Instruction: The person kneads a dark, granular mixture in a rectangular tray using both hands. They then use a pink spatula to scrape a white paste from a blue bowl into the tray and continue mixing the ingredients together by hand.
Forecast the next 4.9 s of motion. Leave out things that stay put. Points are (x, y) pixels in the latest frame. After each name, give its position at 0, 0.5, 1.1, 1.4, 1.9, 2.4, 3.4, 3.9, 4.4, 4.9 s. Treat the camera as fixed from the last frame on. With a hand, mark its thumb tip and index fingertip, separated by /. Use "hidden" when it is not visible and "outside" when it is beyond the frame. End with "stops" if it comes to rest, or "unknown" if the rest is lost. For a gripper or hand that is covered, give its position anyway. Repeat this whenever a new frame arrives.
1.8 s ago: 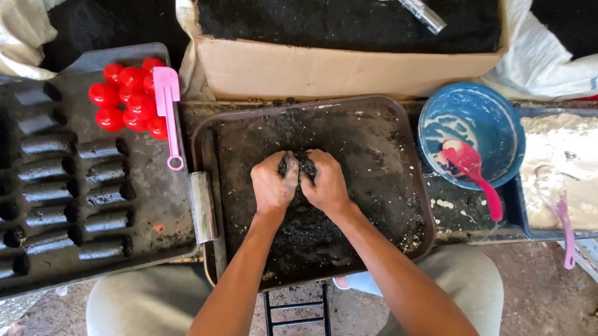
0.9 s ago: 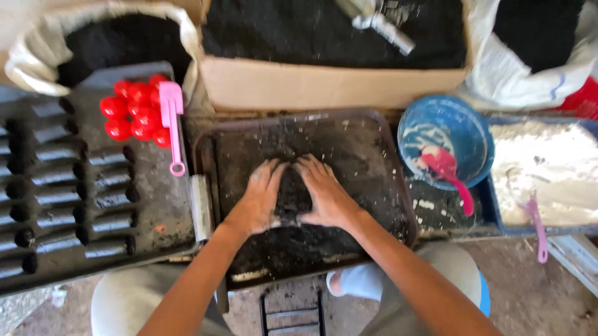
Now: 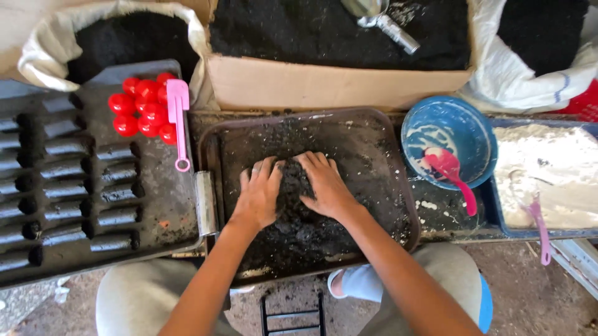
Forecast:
black charcoal dough mixture: (293, 191) (292, 191) (297, 185) (296, 176) (299, 172) (295, 172) (282, 175) (282, 174) (303, 181) (293, 168)
left hand: (278, 212)/(281, 165) (286, 206)/(282, 159) (290, 184)/(285, 174) (285, 193)/(279, 163) (296, 166)/(291, 156) (287, 155)/(288, 172) (288, 170)/(285, 153) (272, 162)/(280, 153) (280, 186)/(264, 147) (286, 167)/(285, 157)
right hand: (305, 198)/(295, 163) (310, 219)/(288, 157) (288, 175)/(289, 162) (311, 180)/(298, 152) (295, 188)/(303, 150) (297, 167)/(301, 170) (273, 210)/(285, 162) (285, 187)/(282, 160) (322, 203)/(320, 152) (298, 155)/(299, 155)

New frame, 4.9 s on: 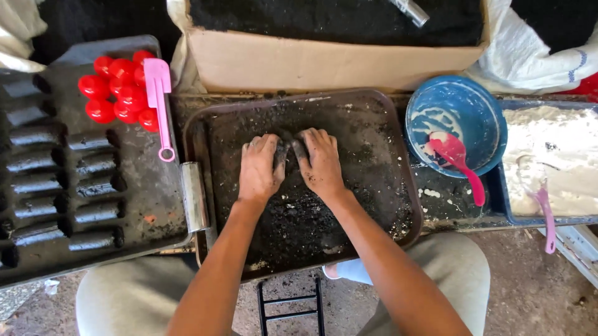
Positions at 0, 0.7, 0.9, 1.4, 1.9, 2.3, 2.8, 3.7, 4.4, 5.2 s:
black charcoal dough mixture: (290, 157) (291, 171) (296, 170) (298, 170) (296, 173) (300, 174) (299, 173) (296, 171) stops
left hand: (283, 155)/(281, 144) (278, 174)/(268, 145) (279, 176)/(266, 147) (281, 177)/(268, 147) (280, 176)/(268, 148) (282, 174)/(268, 149) (282, 175)/(268, 149) (281, 174)/(266, 150) stops
right hand: (295, 143)/(296, 143) (299, 221)/(295, 204) (297, 222)/(292, 209) (298, 198)/(299, 204) (307, 189)/(306, 179) (326, 205)/(321, 189) (313, 203)/(318, 197) (326, 179)/(323, 174) (314, 214)/(314, 202) (325, 210)/(314, 193)

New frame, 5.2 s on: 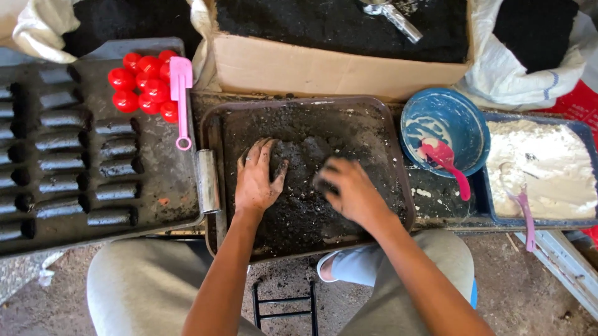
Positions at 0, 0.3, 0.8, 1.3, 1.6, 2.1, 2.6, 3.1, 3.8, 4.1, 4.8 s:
black charcoal dough mixture: (301, 163) (302, 164) (293, 163) (295, 166) (293, 165) (294, 157) (300, 140) (297, 148) (308, 164) (303, 165) (299, 165)
left hand: (288, 165)/(274, 142) (289, 164)/(275, 141) (288, 165)/(274, 141) (301, 188)/(288, 137) (284, 182)/(286, 144) (288, 172)/(286, 138) (301, 134)/(294, 120) (298, 145)/(298, 142) (303, 156)/(295, 145) (301, 156)/(295, 147) (296, 155)/(290, 147)
right hand: (328, 196)/(319, 180) (302, 205)/(305, 196) (310, 158)/(315, 170) (294, 191)/(300, 138) (302, 188)/(300, 147) (307, 186)/(299, 142) (308, 145)/(308, 124) (304, 148)/(301, 133) (320, 194)/(322, 176) (315, 194)/(326, 199) (314, 179)/(310, 161)

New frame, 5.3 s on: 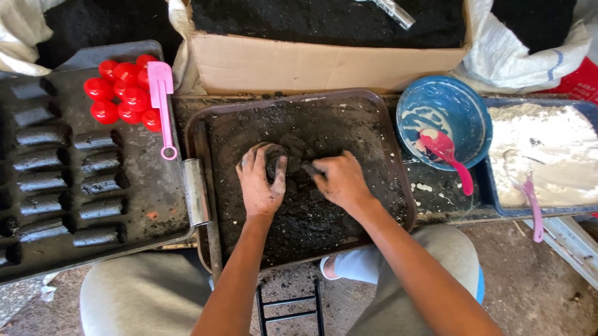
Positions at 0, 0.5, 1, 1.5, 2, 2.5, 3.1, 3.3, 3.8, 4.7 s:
black charcoal dough mixture: (290, 166) (291, 163) (282, 168) (287, 165) (291, 139) (285, 152) (290, 167) (286, 178) stops
left hand: (284, 158)/(277, 149) (291, 162)/(279, 138) (285, 150)/(278, 144) (279, 144)/(261, 130) (288, 129)/(289, 117) (283, 145)/(279, 151) (284, 186)/(265, 146) (271, 237)/(261, 211) (270, 215)/(266, 221) (284, 214)/(273, 211)
right hand: (318, 181)/(313, 179) (303, 227)/(306, 156) (284, 194)/(291, 154) (301, 200)/(295, 154) (292, 144)/(296, 113) (290, 149)/(293, 155) (313, 185)/(314, 163) (292, 227)/(298, 211) (304, 208)/(301, 209) (320, 185)/(325, 187)

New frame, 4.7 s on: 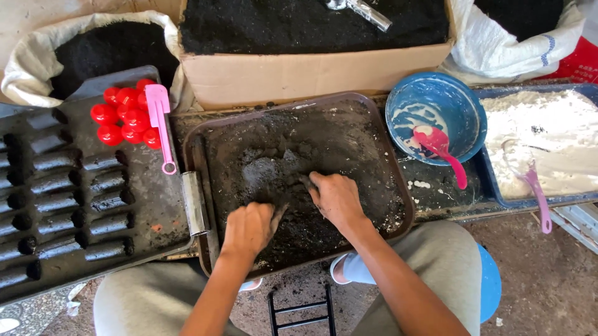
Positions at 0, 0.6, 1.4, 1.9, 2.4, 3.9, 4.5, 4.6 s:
black charcoal dough mixture: (278, 182) (275, 166) (279, 165) (276, 166) (274, 163) (269, 177) (269, 176) (279, 177)
left hand: (280, 219)/(270, 217) (267, 170)/(261, 155) (253, 146)/(232, 128) (284, 170)/(269, 149) (271, 158)/(269, 162) (270, 161)/(263, 163) (260, 167)/(241, 145) (264, 183)/(235, 152)
right hand: (313, 189)/(318, 190) (284, 164)/(282, 151) (294, 133)/(306, 117) (285, 176)/(278, 152) (282, 160)/(283, 165) (272, 199)/(273, 163) (273, 208)/(270, 155) (297, 192)/(300, 146)

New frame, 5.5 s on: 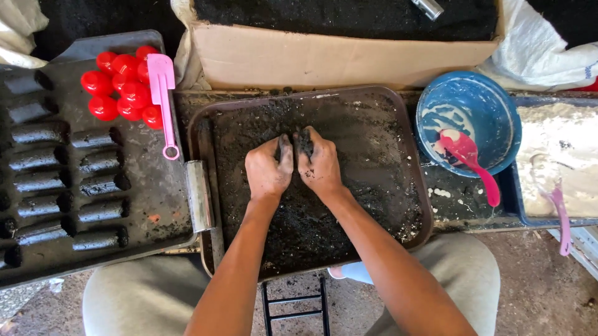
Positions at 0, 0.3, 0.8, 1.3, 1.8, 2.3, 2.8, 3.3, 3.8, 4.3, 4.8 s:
black charcoal dough mixture: (294, 147) (295, 142) (303, 184) (294, 167) (297, 154) (310, 163) (301, 165) (304, 162) (314, 176) stops
left hand: (285, 142)/(289, 144) (288, 144)/(285, 127) (323, 236)/(288, 163) (295, 149)/(287, 148) (295, 151)/(287, 135) (296, 159)/(274, 125) (300, 150)/(297, 148) (294, 152)/(292, 139) (296, 185)/(292, 149) (294, 188)/(291, 151) (291, 187)/(288, 149)
right hand: (299, 142)/(297, 145) (298, 145)/(303, 115) (305, 240)/(309, 165) (290, 186)/(296, 155) (296, 172)/(299, 140) (316, 200)/(341, 136) (303, 174)/(305, 151) (306, 175)/(310, 151) (335, 223)/(331, 205) (328, 209)/(323, 199) (345, 206)/(341, 201)

